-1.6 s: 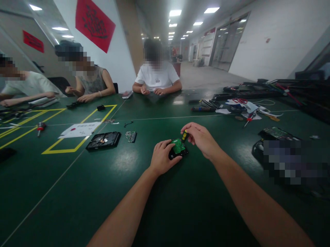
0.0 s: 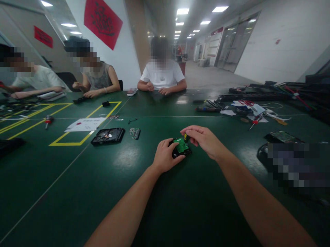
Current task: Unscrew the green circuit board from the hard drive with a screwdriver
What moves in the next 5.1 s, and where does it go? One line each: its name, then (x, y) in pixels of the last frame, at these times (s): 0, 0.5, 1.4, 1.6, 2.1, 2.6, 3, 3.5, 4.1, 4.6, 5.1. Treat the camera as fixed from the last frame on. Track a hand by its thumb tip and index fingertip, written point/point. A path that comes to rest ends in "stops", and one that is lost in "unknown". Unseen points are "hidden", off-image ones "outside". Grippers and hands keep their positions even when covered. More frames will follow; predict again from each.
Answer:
right hand: (186, 131)/(181, 133) (185, 130)/(188, 130) (188, 127)/(187, 128) (190, 126)/(189, 128) (189, 127)/(186, 128) (187, 128)/(186, 128) (189, 128)/(184, 129) (184, 129)/(188, 131) (185, 128)/(189, 129) (189, 128)/(185, 126) (188, 129)/(185, 127)

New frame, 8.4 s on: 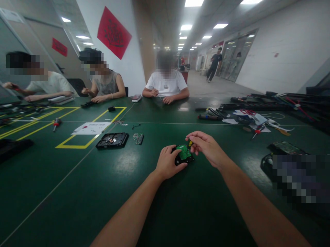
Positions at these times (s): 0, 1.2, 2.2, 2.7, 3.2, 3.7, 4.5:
right hand: (189, 137)/(187, 138) (191, 134)/(192, 136) (190, 136)/(189, 137) (188, 137)/(190, 139) (193, 135)/(193, 135) (192, 135)/(188, 136) (192, 138)/(192, 135)

